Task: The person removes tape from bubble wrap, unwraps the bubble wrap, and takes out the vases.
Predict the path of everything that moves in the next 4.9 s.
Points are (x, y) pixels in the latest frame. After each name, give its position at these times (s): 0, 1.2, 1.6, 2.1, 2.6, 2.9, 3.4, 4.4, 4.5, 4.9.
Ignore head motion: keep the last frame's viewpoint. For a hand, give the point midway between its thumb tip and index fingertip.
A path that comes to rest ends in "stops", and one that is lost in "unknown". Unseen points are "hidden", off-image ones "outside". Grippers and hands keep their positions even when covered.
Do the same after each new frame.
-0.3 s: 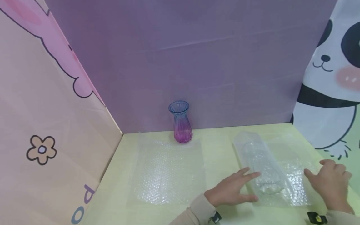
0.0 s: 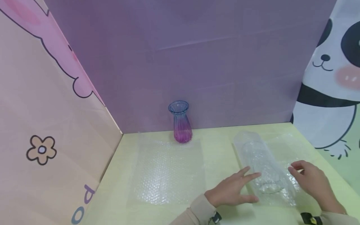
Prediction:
clear glass vase: (263, 167) (256, 167) (253, 167) (251, 167) (251, 167) (251, 167) (250, 167) (247, 166) stops
long bubble wrap sheet: (267, 169) (264, 168) (262, 168) (262, 168) (261, 169) (260, 170) (258, 170) (252, 170) stops
left hand: (261, 186) (253, 182) (251, 175) (252, 175) (244, 161) (242, 160) (233, 153) (204, 151) (202, 152) (197, 156)
right hand: (292, 166) (274, 163) (268, 162) (268, 159) (262, 152) (258, 156) (254, 160) (252, 157) stops

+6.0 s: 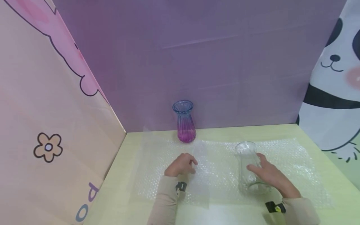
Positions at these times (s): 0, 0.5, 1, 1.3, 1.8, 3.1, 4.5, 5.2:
clear glass vase: (251, 167) (251, 167) (251, 168) (252, 168) (254, 168) (257, 164) (247, 153) (244, 149)
left hand: (197, 169) (202, 170) (205, 168) stops
right hand: (254, 157) (253, 157) (253, 157) (254, 157) (257, 159) (260, 154) (250, 146) (248, 143)

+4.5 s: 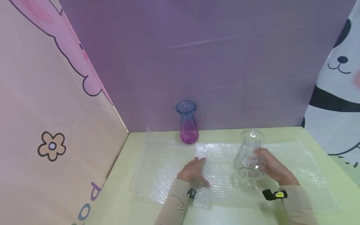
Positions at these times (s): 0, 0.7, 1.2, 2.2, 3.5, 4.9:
clear glass vase: (251, 155) (248, 151) (246, 149) (248, 148) (252, 149) (255, 147)
right hand: (254, 149) (251, 145) (250, 143) (250, 142) (259, 140) (260, 142)

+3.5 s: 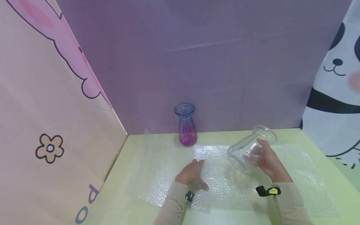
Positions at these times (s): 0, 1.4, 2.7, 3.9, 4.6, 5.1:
clear glass vase: (250, 150) (252, 148) (252, 144) (250, 140) (249, 137) (248, 134)
right hand: (256, 141) (257, 143) (259, 140) (257, 137) (254, 134) (253, 132)

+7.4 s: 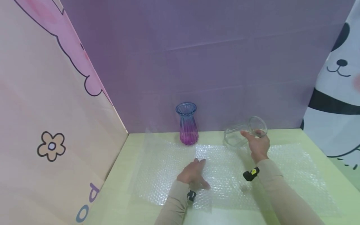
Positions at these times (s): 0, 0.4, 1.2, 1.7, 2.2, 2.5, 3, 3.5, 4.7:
clear glass vase: (244, 133) (244, 133) (243, 131) (243, 130) (240, 129) (237, 129) (235, 128) (233, 128) (231, 127)
right hand: (249, 131) (249, 130) (248, 128) (248, 126) (244, 127) (241, 126) (238, 126) (236, 126) (232, 126)

